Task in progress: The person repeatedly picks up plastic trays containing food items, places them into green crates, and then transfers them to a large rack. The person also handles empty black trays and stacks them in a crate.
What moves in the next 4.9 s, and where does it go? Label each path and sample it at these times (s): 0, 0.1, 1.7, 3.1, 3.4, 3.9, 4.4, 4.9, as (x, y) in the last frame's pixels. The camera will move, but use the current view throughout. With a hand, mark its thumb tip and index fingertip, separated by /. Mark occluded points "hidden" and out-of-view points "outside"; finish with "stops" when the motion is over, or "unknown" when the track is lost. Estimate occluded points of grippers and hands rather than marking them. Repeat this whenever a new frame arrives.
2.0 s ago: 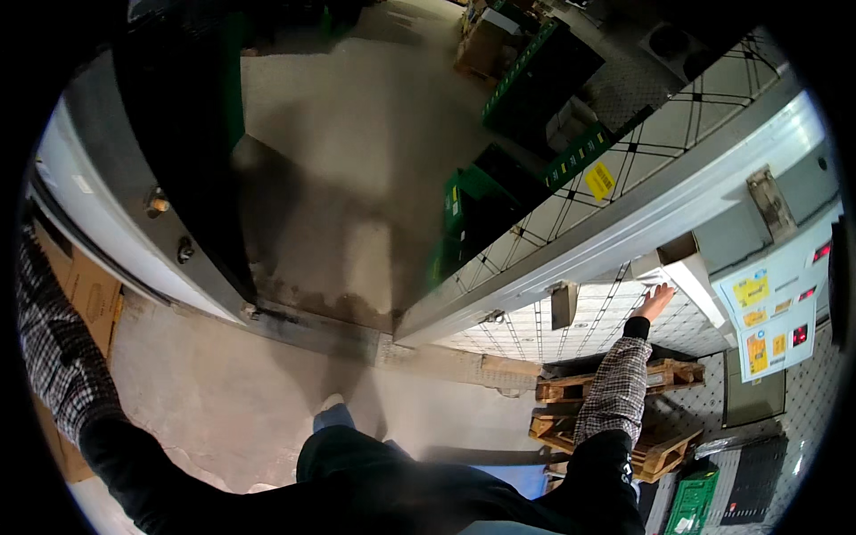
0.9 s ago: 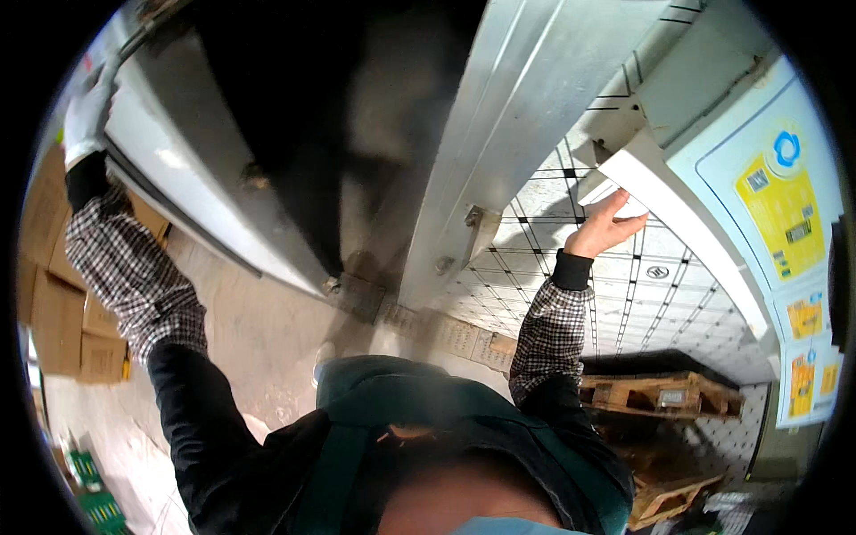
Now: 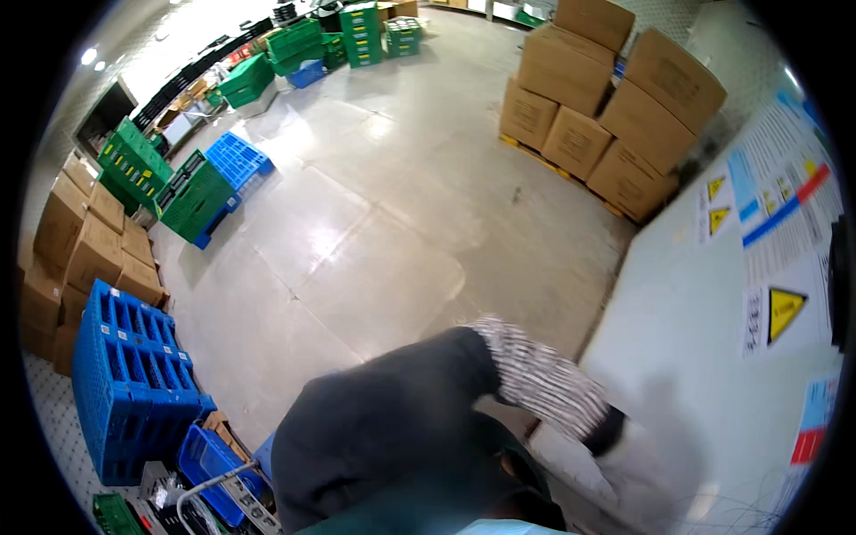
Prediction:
white cold-room door: (709, 341) (696, 320) hidden hidden hidden hidden hidden hidden
open green plastic crate: (294, 40) (294, 40) (294, 40) (276, 44) (250, 48) (241, 69) (234, 65) (228, 58)
left hand: (656, 530)/(676, 518) (599, 456)/(617, 442) (282, 77)/(279, 81) (216, 90)/(214, 96) (202, 97)/(201, 102) (201, 80)/(203, 80) (176, 126)/(175, 126) (194, 88)/(195, 90)
right hand: (659, 497)/(669, 510) (642, 474)/(653, 485) (362, 86)/(365, 88) (267, 53)/(271, 50) (249, 44)/(253, 43) (234, 74)/(236, 74) (226, 77)/(229, 76) (227, 62)/(231, 61)

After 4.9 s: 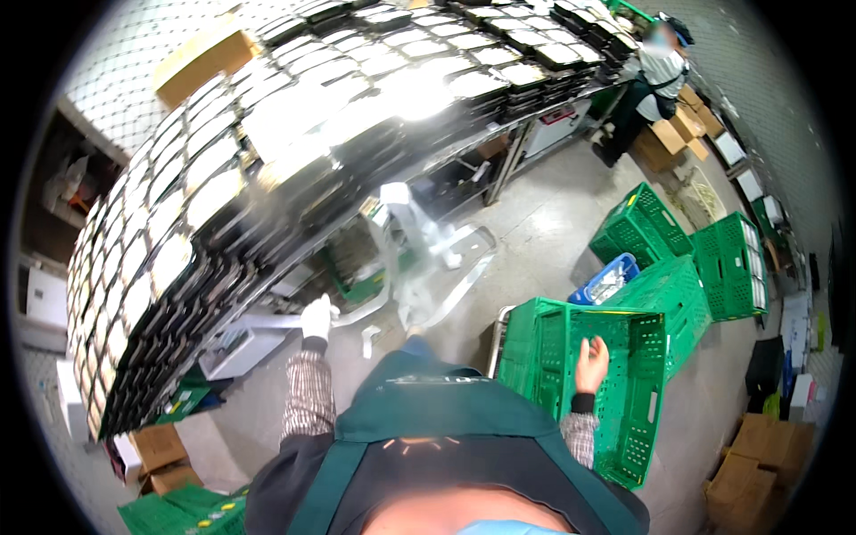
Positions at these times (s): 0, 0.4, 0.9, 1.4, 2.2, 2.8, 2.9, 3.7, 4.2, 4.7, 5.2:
strip of product labels: (395, 207) (382, 197) (369, 246) (403, 236) (488, 214) (536, 242) (537, 243) (534, 101) (516, 113) (503, 119) (484, 111)
pair of black bean sprout trays: hidden hidden (379, 10) (379, 10) outside (597, 357) (604, 342) hidden hidden hidden hidden
left hand: (327, 294)/(335, 312) (443, 161)/(449, 183) (360, 228)/(359, 228) (343, 255)/(341, 258) (519, 186)/(504, 202) (577, 253)/(565, 260) (577, 256)/(566, 261) (558, 76)/(554, 73) (524, 80)/(520, 83) (507, 85)/(504, 90) (494, 75)/(489, 79)
right hand: (586, 341)/(596, 339) (570, 200)/(566, 216) (535, 39)/(530, 41) (396, 5)/(398, 6) outside (609, 383)/(608, 390) (609, 371)/(609, 378) (561, 65)/(542, 58) outside outside outside

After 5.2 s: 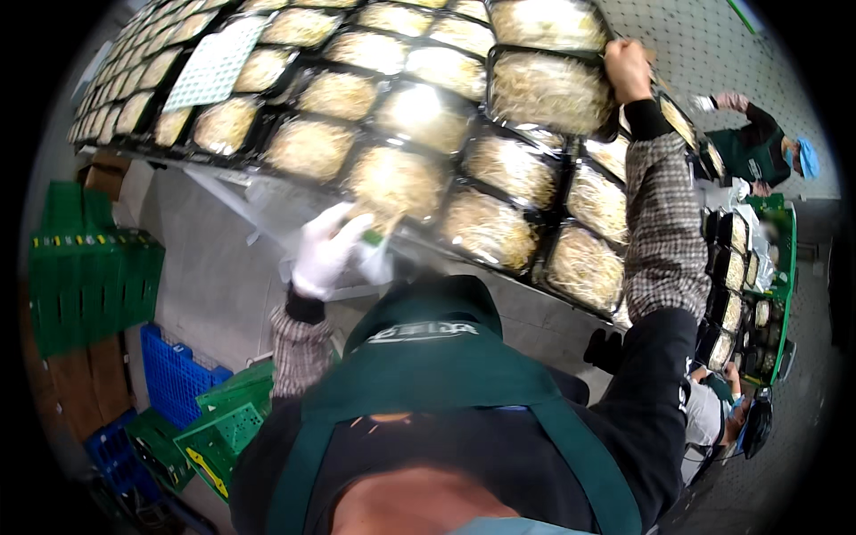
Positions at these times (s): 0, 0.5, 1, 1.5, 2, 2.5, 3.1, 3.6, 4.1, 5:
strip of product labels: (374, 230) (338, 235) (538, 291) (622, 379) (630, 337) (618, 353) (605, 350) (590, 343) (637, 324) (625, 270)
pair of black bean sprout trays: (548, 60) (335, 94) (319, 100) stops
green and white label sticker: hidden hidden hidden (626, 300) (642, 306) (642, 306) (636, 299) (628, 300) (647, 303) (647, 303)
green and white label sticker: hidden hidden hidden hidden hidden (671, 271) (655, 249) stops
left hand: (364, 224)/(367, 218) (328, 237)/(331, 225) (532, 305)/(533, 291) (615, 377)/(630, 379) (627, 341)/(636, 335) (612, 354)/(610, 347) (588, 350)/(594, 342) (582, 343)/(582, 338) (629, 316)/(638, 304) (619, 286)/(624, 264)
right hand: (605, 40)/(607, 45) (388, 85)/(399, 87) (556, 310)/(552, 304) (639, 295)/(643, 302) (651, 308)/(661, 295) (684, 267)/(680, 262) (641, 288)/(645, 284) (639, 289)/(649, 288) (652, 326)/(659, 322) (638, 265)/(638, 247)

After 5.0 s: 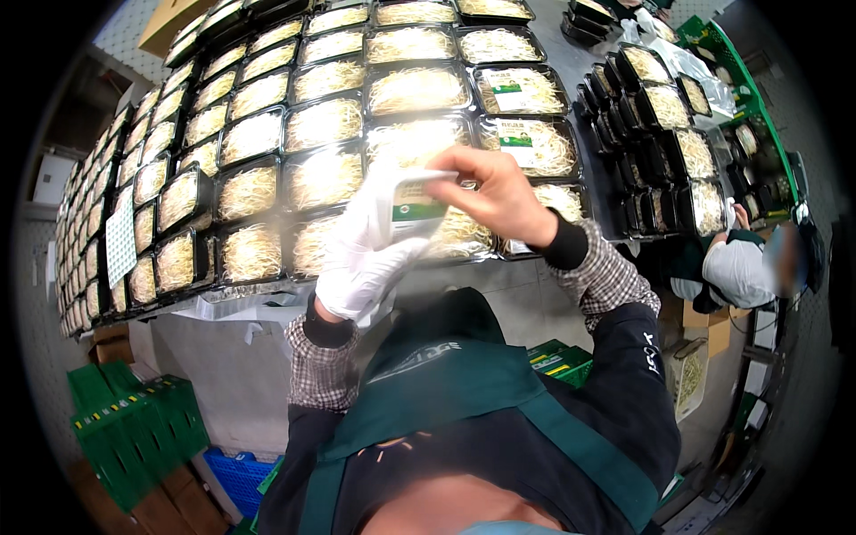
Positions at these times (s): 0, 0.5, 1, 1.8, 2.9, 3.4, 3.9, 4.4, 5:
strip of product labels: (419, 203) (426, 222) (387, 167) (368, 197) (324, 172) (308, 173) (320, 141) (312, 213) (334, 156)
green and white label sticker: hidden (495, 21) (489, 46) stops
left hand: (416, 227)/(414, 198) (415, 244)/(425, 225) (391, 190)/(387, 173) (362, 224)/(361, 203) (325, 195)/(322, 184) (316, 202)/(314, 192) (295, 109)/(298, 123) (323, 248)/(325, 228) (331, 145)/(321, 125)
right hand: (433, 187)/(425, 167) (501, 19)/(506, 9) (421, 95)/(406, 85) (476, 6)/outside outside (384, 1)/outside (316, 95)/(308, 87) (395, 17)/(396, 2) (339, 131)/(325, 119)

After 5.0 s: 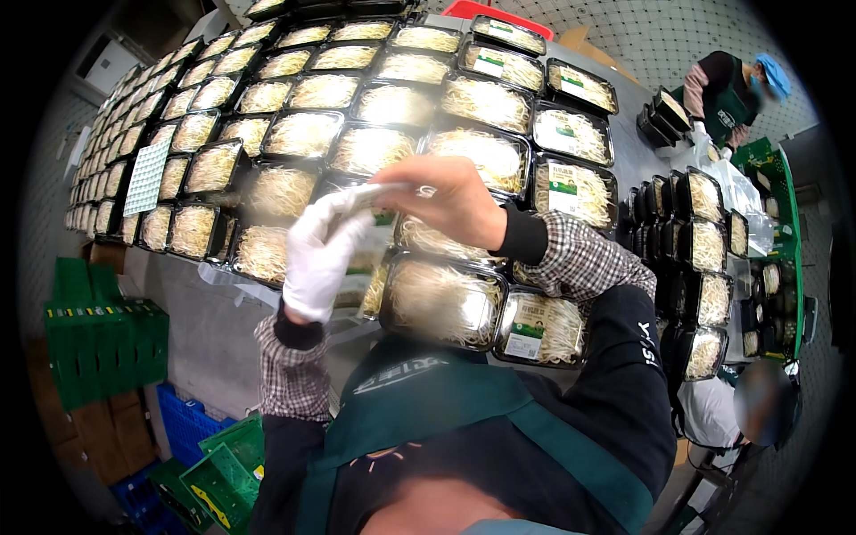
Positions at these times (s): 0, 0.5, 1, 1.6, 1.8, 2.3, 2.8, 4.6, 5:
strip of product labels: (372, 227) (366, 276) (349, 257) (339, 315) (330, 305) (337, 328) (337, 326) (219, 322) (186, 313)
left hand: (372, 214)/(369, 186) (355, 315)/(364, 295) (349, 283)/(352, 250) (325, 336)/(338, 320) (318, 329)/(329, 315) (345, 309)/(347, 295) (317, 356)/(326, 340) (238, 315)/(229, 296) (186, 335)/(190, 325)
right hand: (385, 205)/(374, 187) (467, 81)/(479, 71) (373, 217)/(362, 194) (462, 131)/(473, 122) (461, 144)/(473, 124) (356, 310)/(347, 303) (438, 213)/(454, 186) (225, 294)/(203, 294) (212, 155)/(225, 133)

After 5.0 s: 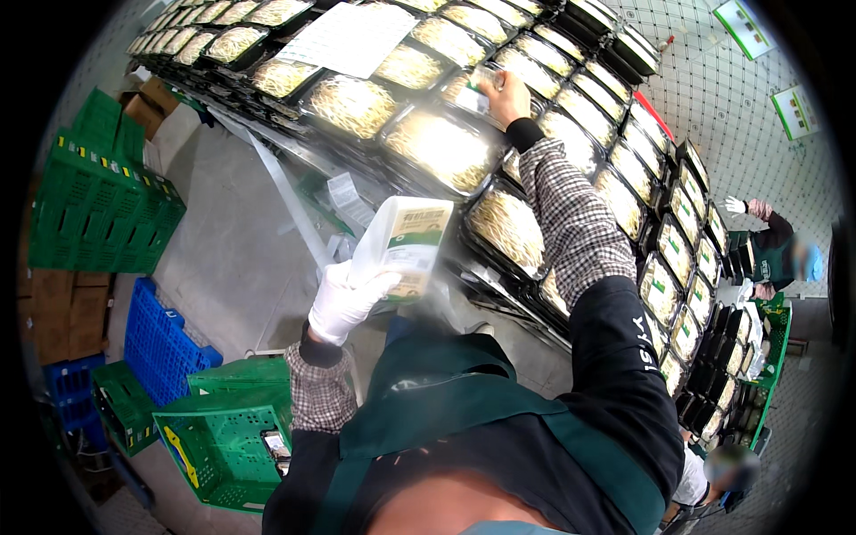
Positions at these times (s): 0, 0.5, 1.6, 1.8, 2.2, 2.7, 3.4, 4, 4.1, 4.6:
strip of product labels: (405, 245) (394, 209) (393, 213) (424, 225) (494, 273) (538, 293) (556, 305) (568, 249) (581, 245) (667, 385)
green and white label sticker: hidden hidden hidden hidden (611, 272) (604, 278) (592, 287) stops
green and white label sticker: hidden hidden hidden hidden hidden hidden (591, 233) (620, 242) stops
left hand: (393, 275)/(395, 262) (399, 215)/(395, 184) (385, 255)/(389, 227) (431, 239)/(423, 196) (474, 292)/(483, 280) (514, 311)/(527, 296) (515, 335)/(532, 325) (571, 261)/(587, 230) (580, 246)/(588, 226) (640, 377)/(623, 371)
right hand: (476, 84)/(497, 75) (423, 190)/(416, 174) (422, 176)/(423, 155) (448, 221)/(454, 204) (619, 275)/(623, 269) (561, 297)/(574, 275) (594, 224)/(602, 222) (584, 254)/(593, 243) (594, 250)/(605, 240) (619, 181)/(627, 178)

